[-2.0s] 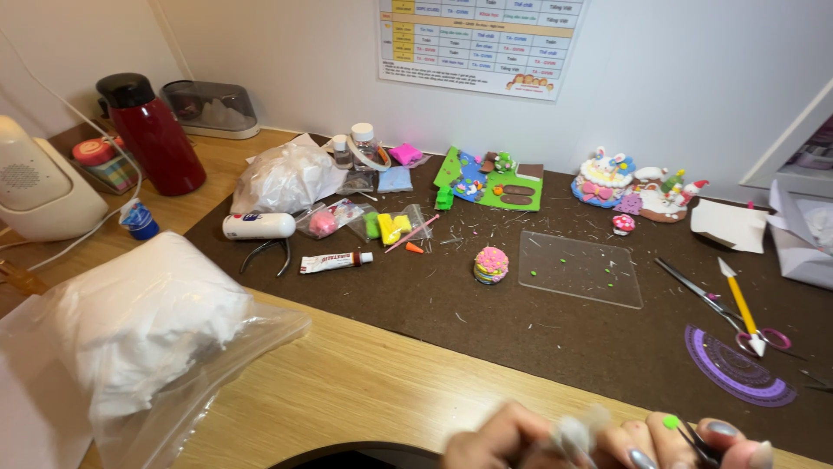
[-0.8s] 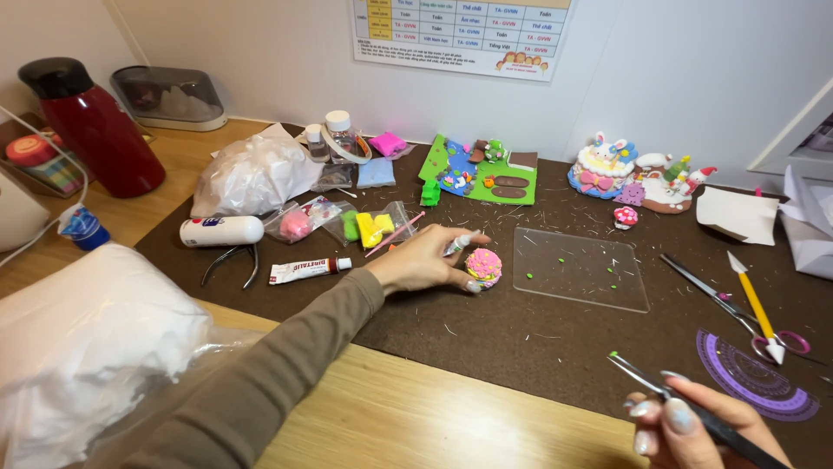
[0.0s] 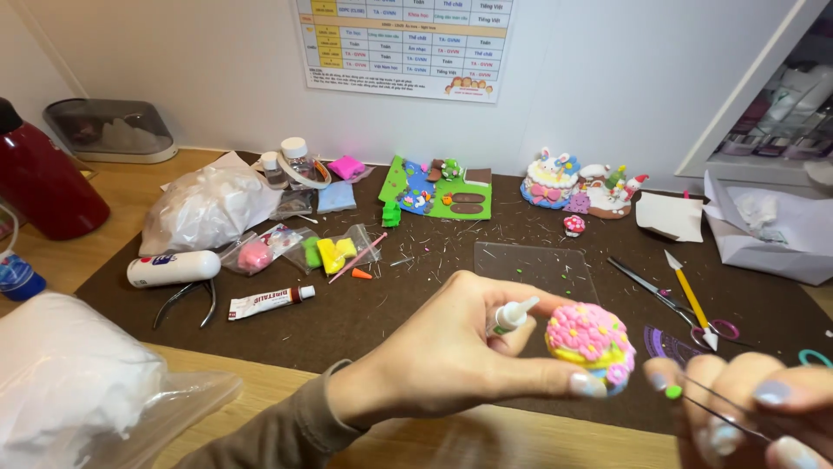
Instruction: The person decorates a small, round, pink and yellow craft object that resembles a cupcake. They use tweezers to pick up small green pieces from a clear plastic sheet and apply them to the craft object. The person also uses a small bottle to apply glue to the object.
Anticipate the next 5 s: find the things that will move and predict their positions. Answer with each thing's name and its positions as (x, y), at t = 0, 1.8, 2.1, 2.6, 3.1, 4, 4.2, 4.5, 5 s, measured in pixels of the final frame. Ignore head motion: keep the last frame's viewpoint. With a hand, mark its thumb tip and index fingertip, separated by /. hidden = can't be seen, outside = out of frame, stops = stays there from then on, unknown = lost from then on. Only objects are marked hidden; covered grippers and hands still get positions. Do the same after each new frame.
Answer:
pink and yellow clay cupcake: (590, 347) (605, 350) (623, 369) (625, 382) (624, 383) (621, 357) (621, 357) (625, 365) (626, 369)
small glue bottle with nozzle: (512, 317) (505, 313) (512, 326) (516, 331) (515, 331) (517, 336) (520, 337) (523, 345) (527, 348)
metal tweezers: (748, 419) (743, 425) (721, 421) (707, 418) (703, 418) (723, 417) (721, 412) stops
small green clay leaf: (673, 391) (694, 385) (684, 383) (651, 375) (648, 375) (652, 357) (653, 357) (656, 366) (659, 373)
left hand: (589, 383)/(602, 324) (600, 390)/(611, 353) (625, 405)/(648, 356) (623, 419)/(641, 373) (622, 420)/(634, 385) (634, 402)/(644, 352) (633, 405)/(643, 350) (643, 410)/(651, 354) (645, 415)/(649, 360)
right hand: (781, 447)/(776, 416) (733, 434)/(726, 425) (788, 468)/(761, 438) (764, 461)/(745, 460) (755, 422)/(765, 433) outside outside (723, 420)/(731, 442) (723, 414)/(704, 433)

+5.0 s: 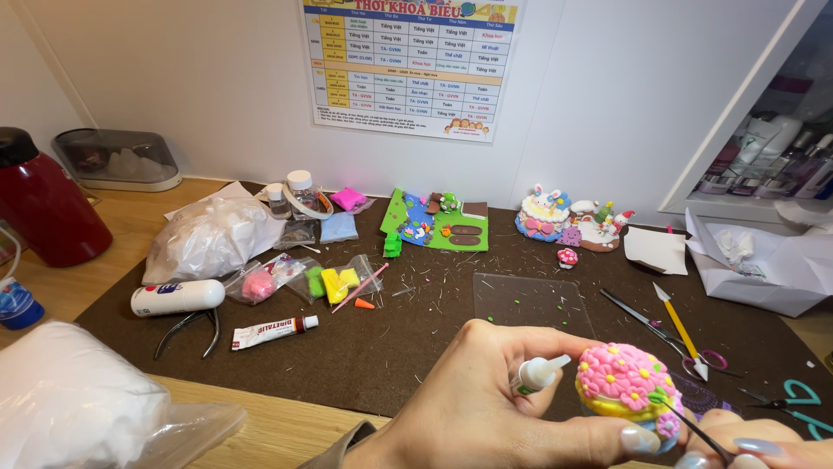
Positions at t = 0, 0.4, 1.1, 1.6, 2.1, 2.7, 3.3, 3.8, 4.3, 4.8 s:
pink and yellow clay cupcake: (627, 393) (627, 398) (623, 411) (615, 421) (595, 428) (590, 424) (594, 380) (600, 385) (601, 385) (602, 376)
small glue bottle with nozzle: (538, 374) (540, 371) (543, 379) (540, 384) (528, 374) (522, 366) (512, 339) stops
metal tweezers: (711, 443) (717, 446) (715, 460) (711, 464) (727, 419) (718, 435) (742, 411) (723, 429) stops
small green clay leaf: (657, 396) (663, 404) (656, 421) (648, 436) (630, 435) (618, 432) (621, 375) (627, 382) (626, 385) (635, 379)
left hand: (649, 434)/(647, 385) (641, 434)/(645, 389) (639, 448)/(650, 396) (620, 456)/(523, 424) (589, 462)/(592, 436) (588, 458)/(586, 432) (604, 412)/(610, 383) (613, 416)/(625, 384) (608, 417)/(620, 384) (613, 411)/(624, 371)
right hand: (717, 444)/(701, 464) (810, 439)/(799, 444) outside outside (737, 431)/(733, 414) (731, 442)/(729, 422) (772, 417)/(751, 453) (733, 450)/(744, 421) (716, 444)/(738, 428) (722, 434)/(727, 442)

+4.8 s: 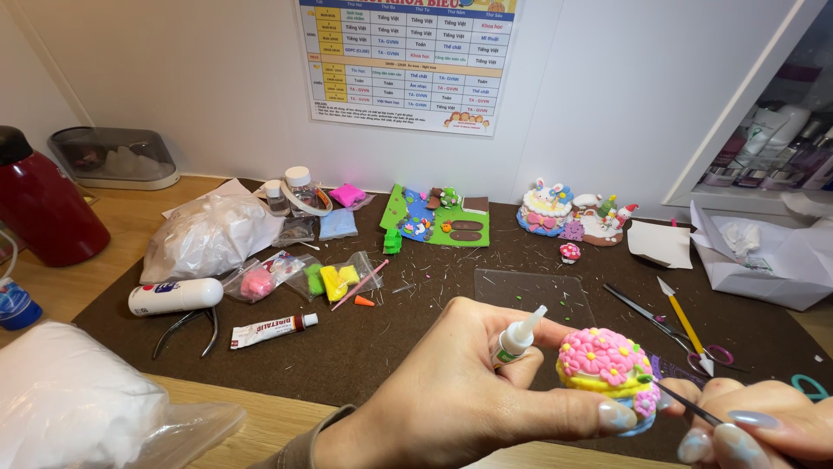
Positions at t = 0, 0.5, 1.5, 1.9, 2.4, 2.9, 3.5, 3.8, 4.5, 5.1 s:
metal tweezers: (729, 429) (720, 425) (718, 425) (726, 431) (708, 427) (715, 432) (709, 431) (717, 431) stops
right hand: (731, 431)/(736, 439) (719, 419)/(716, 428) (706, 416)/(687, 447) (748, 455)/(763, 436) (728, 444)/(729, 441) (739, 458)/(747, 433) (753, 466)/(735, 432) (746, 453)/(743, 449) (737, 448)/(751, 427) (743, 453)/(756, 434)

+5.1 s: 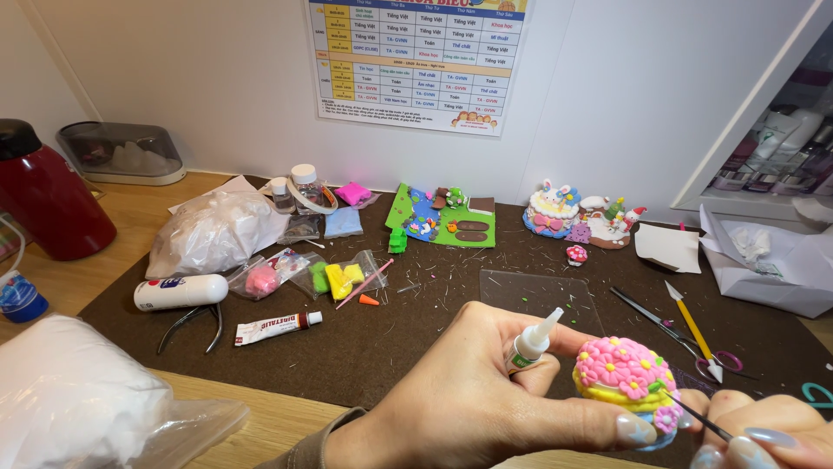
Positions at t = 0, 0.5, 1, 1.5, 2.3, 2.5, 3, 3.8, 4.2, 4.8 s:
pink and yellow clay cupcake: (625, 384) (626, 387) (625, 387) (624, 387) (627, 389) (629, 391) (628, 392) (496, 295) (450, 320) (443, 324)
small glue bottle with nozzle: (534, 341) (535, 344) (534, 344) (533, 344) (535, 344) (537, 345) (536, 345) (447, 271) (420, 305) (413, 317)
metal tweezers: (729, 438) (724, 434) (723, 439) (725, 441) (714, 440) (719, 443) (717, 443) (710, 387) (584, 343) (525, 357)
left hand: (640, 422)/(654, 376) (638, 426)/(653, 374) (639, 427)/(651, 378) (637, 423)/(653, 379) (639, 428)/(654, 378) (640, 431)/(653, 384) (639, 429)/(652, 381) (491, 314)/(504, 277) (449, 336)/(456, 311) (440, 339)/(437, 302)
right hand: (756, 461)/(771, 442) (749, 451)/(768, 443) outside/(751, 453) (756, 468)/(754, 462) (768, 457)/outside outside outside (726, 386)/(719, 413) (529, 344)/(535, 330) (481, 343)/(493, 353)

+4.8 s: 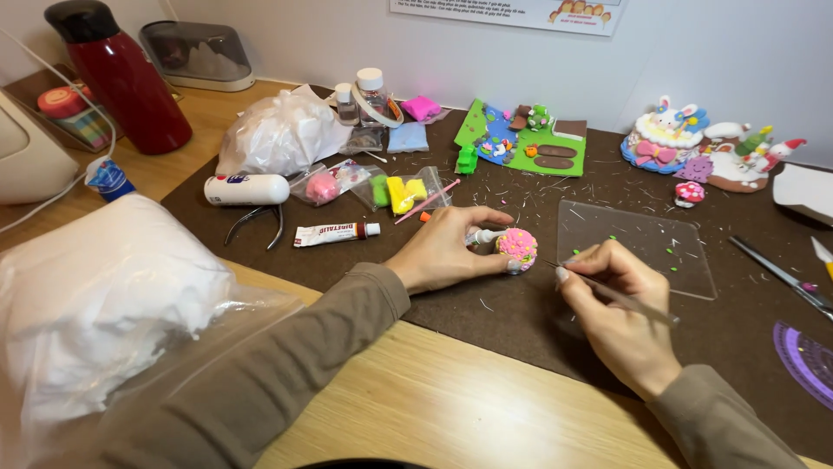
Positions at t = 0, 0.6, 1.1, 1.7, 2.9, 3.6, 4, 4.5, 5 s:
metal tweezers: (616, 294) (597, 311) (593, 307) (588, 306) (587, 311) stops
right hand: (561, 273)/(575, 286) (556, 279)/(564, 289) (549, 277)/(555, 285) stops

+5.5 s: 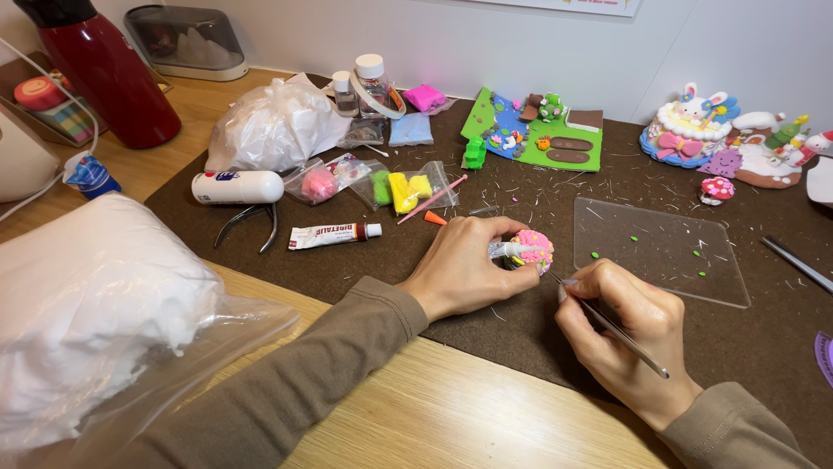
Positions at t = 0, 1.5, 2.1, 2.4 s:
pink and yellow clay cupcake: (532, 253) (533, 254) (537, 230) (537, 232)
small glue bottle with nozzle: (508, 249) (476, 212) (518, 194) (511, 198)
metal tweezers: (614, 327) (711, 249) (823, 250) (821, 254)
left hand: (531, 267)/(533, 241) (512, 268)/(485, 236) (535, 257)/(524, 206) (539, 266)/(520, 206)
right hand: (569, 292)/(578, 303) (681, 226)/(667, 222) (800, 198)/(735, 201) outside/(740, 197)

